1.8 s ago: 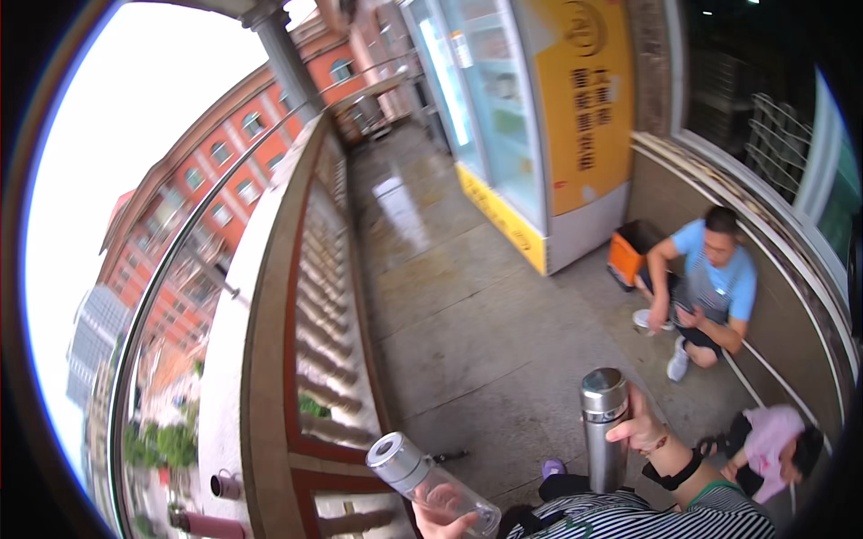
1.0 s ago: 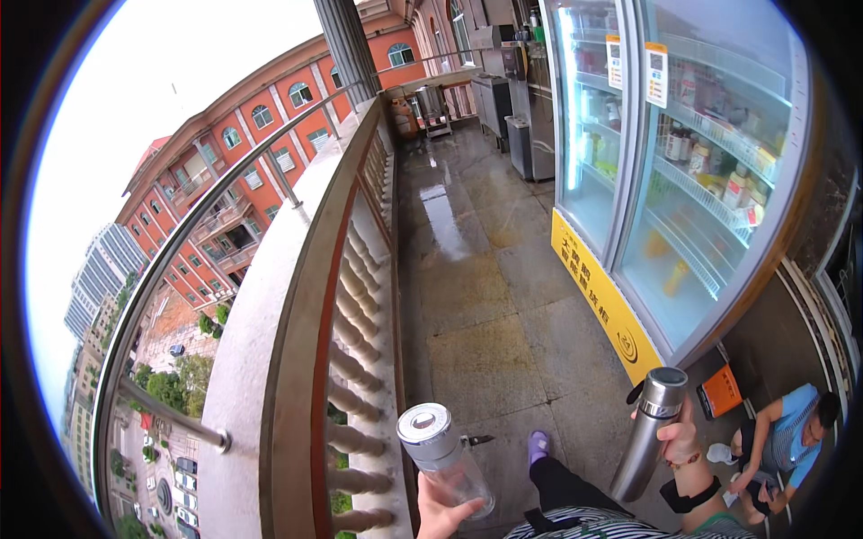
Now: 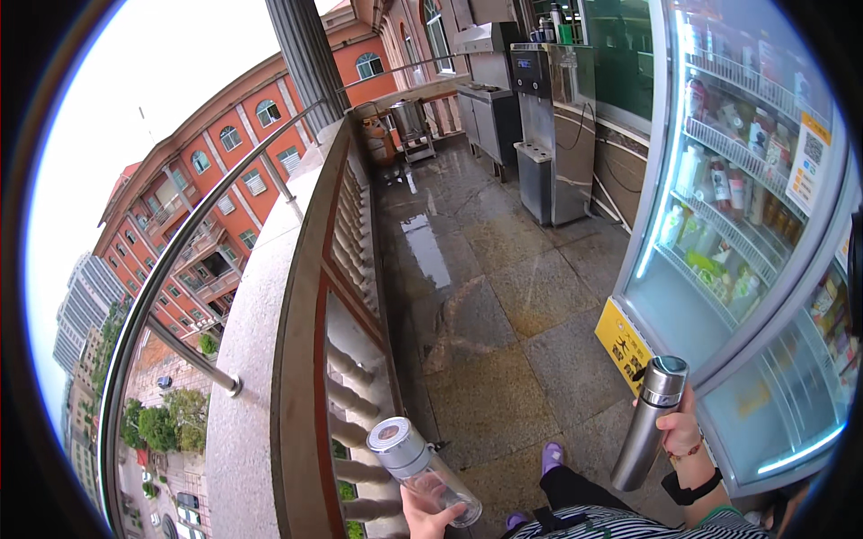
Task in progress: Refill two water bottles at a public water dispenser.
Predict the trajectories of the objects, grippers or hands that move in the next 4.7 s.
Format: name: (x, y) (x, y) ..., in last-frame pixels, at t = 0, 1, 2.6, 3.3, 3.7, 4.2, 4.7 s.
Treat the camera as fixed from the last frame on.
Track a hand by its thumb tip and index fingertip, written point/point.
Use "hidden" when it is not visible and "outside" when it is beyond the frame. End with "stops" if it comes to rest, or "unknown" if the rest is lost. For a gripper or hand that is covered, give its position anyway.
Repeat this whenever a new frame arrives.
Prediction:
stainless steel thermos: (649, 423) (276, 250) (240, 298) stops
clear water bottle: (431, 481) (331, 391) (313, 402) (338, 362) (355, 365) (339, 370) (311, 392)
silver bottle lid: (396, 443) (308, 374) (292, 402) (311, 338) (329, 342) (306, 338) (256, 355)
left hand: (458, 506)/(424, 479) (356, 390)/(324, 388) (335, 383)/(301, 403) (377, 373)/(340, 375) (391, 368)/(368, 378) (382, 375)/(361, 386) (327, 384)/(285, 394)
right hand: (660, 424)/(659, 370) (280, 250)/(276, 222) (245, 295)/(237, 266) (304, 331)/(296, 347) (319, 337)/(308, 354) (319, 340)/(292, 343) (261, 361)/(244, 349)

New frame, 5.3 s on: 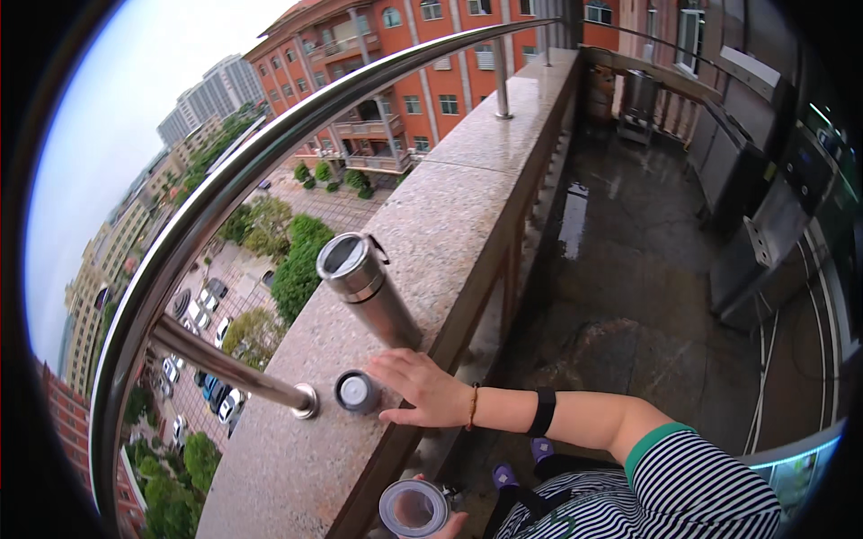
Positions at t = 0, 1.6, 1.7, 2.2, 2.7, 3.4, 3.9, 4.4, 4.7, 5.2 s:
clear water bottle: (419, 515) (652, 335) (661, 327) (743, 279) (739, 220) (734, 167) (721, 135) (733, 133) (737, 124) (744, 129)
small metal tea strainer: (414, 508) hidden hidden (561, 201) (587, 155) (661, 139) hidden hidden hidden hidden
left hand: (471, 515)/(418, 482) (507, 384)/(489, 358) (545, 342)/(535, 332) (555, 196)/(561, 198) (583, 150)/(584, 152) (657, 134)/(660, 139) (638, 114)/(639, 118) (670, 104)/(672, 108) (663, 108)/(665, 114) (661, 98)/(663, 103)
right hand: (387, 415)/(372, 364) (646, 343)/(637, 306) (656, 335)/(646, 299) (741, 284)/(740, 271) (740, 219)/(741, 215) (733, 163)/(738, 165) (720, 130)/(726, 134) (732, 128)/(739, 133) (733, 117)/(740, 122) (738, 127)/(746, 128)

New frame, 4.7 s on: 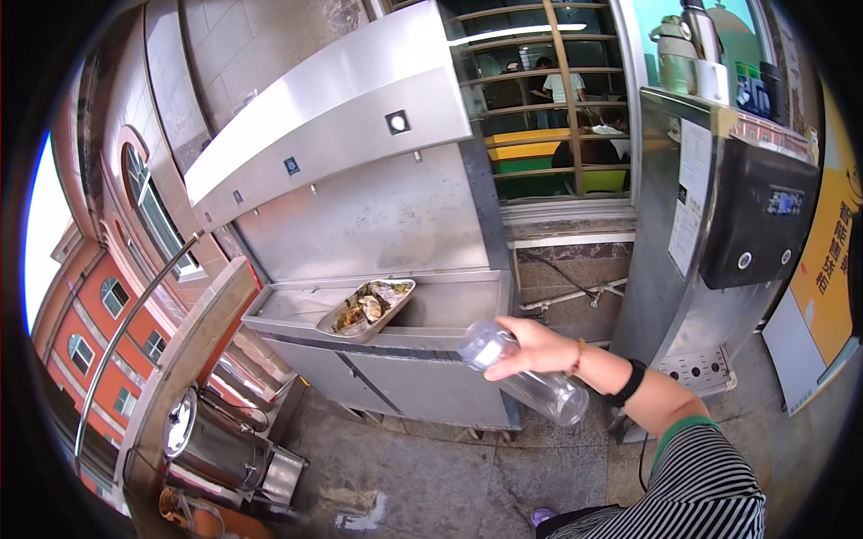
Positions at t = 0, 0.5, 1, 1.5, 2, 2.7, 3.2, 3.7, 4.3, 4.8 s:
clear water bottle: (526, 376) (433, 302) (457, 265) (335, 207) (320, 198) (366, 251) (314, 196) (339, 242) (482, 349) (468, 342)
small metal tea strainer: hidden hidden (288, 477) (285, 425) (267, 417) (260, 417) (268, 418) (269, 321) (354, 241) (346, 241)
left hand: outside outside/(305, 537) (278, 480)/(288, 474) (276, 427)/(287, 419) (258, 421)/(267, 417) (252, 420)/(261, 415) (260, 421)/(268, 416) (272, 328)/(272, 312) (359, 245)/(354, 240) (349, 242)/(356, 236)
right hand: (491, 378)/(486, 341) (421, 323)/(423, 291) (434, 285)/(421, 268) (333, 225)/(324, 199) (321, 211)/(322, 187) (353, 260)/(360, 229) (318, 208)/(316, 184) (335, 251)/(337, 205) (461, 345)/(520, 305) (453, 344)/(497, 300)

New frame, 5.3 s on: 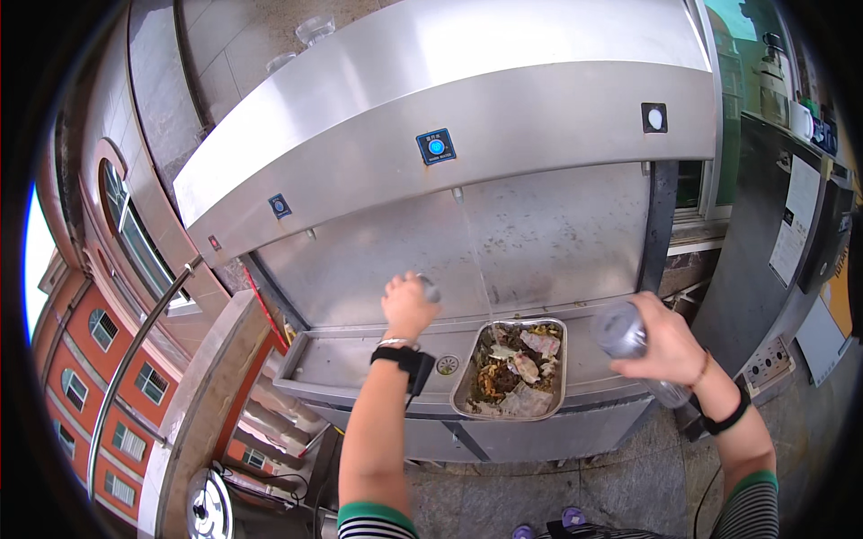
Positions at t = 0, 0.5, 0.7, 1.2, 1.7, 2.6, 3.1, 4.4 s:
clear water bottle: (643, 354) (517, 277) (521, 283) (577, 237) (540, 193) (718, 389) (761, 486) (811, 380)
small metal tea strainer: (425, 290) (314, 441) (314, 468) (331, 452) (331, 456) (381, 479) hidden (726, 454)
left hand: (438, 306)/(412, 283) (334, 445)/(309, 430) (333, 468)/(309, 454) (350, 457)/(323, 439) (350, 461)/(327, 442) (403, 492)/(386, 470) (526, 524)/(524, 517) (726, 456)/(724, 453)
right hand: (619, 364)/(632, 302) (504, 293)/(504, 260) (503, 297)/(503, 264) (549, 261)/(530, 227) (502, 226)/(488, 185) (700, 404)/(710, 347) (751, 506)/(765, 485) (809, 380)/(818, 370)

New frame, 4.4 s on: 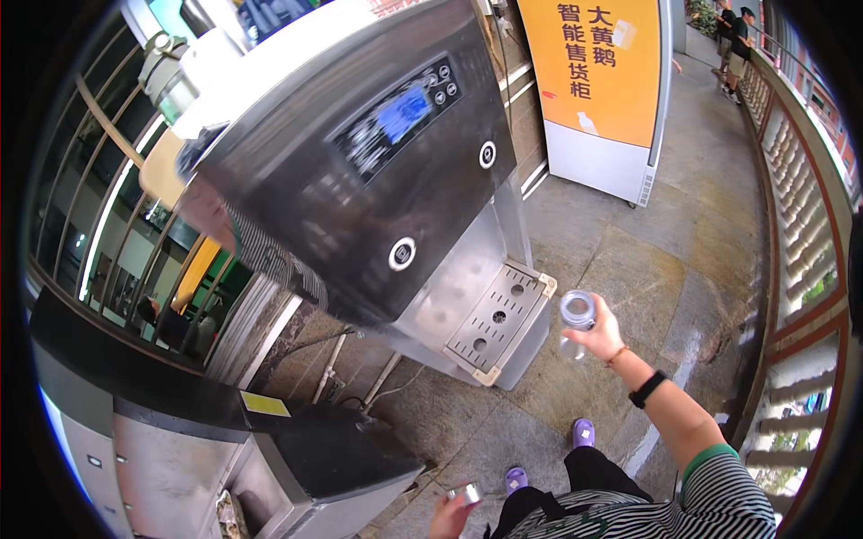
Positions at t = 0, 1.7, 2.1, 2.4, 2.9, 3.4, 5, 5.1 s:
clear water bottle: (576, 323) (515, 273) stops
small metal tea strainer: (465, 496) (479, 509) (476, 517) (479, 503) (487, 452) (494, 461) (514, 450) (513, 455)
left hand: (461, 503)/(466, 492) (476, 516)/(474, 503) (476, 524)/(472, 509) (478, 509)/(476, 496) (483, 453)/(487, 446) (486, 464)/(489, 453) (509, 449)/(509, 445) (507, 455)/(507, 451)
right hand: (566, 332)/(584, 296) (506, 213)/(500, 153) (542, 205)/(548, 153) (641, 354)/(641, 352) (702, 398)/(698, 387) (700, 335)/(698, 323) (701, 321)/(701, 320) (704, 322)/(703, 322)

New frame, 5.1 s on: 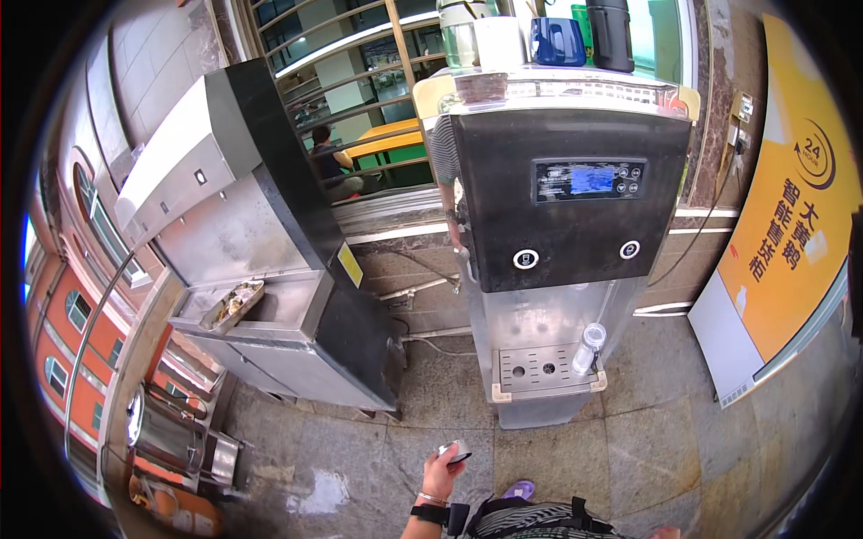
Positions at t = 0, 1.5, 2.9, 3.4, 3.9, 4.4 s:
small metal tea strainer: (454, 451) (468, 449) (569, 439) (625, 429) (656, 478) (652, 502)
left hand: (452, 446)/(455, 446) (466, 447)/(469, 445) (573, 449)/(567, 422) (622, 436)/(616, 393) (615, 293)/(627, 255) (583, 326)/(589, 312)

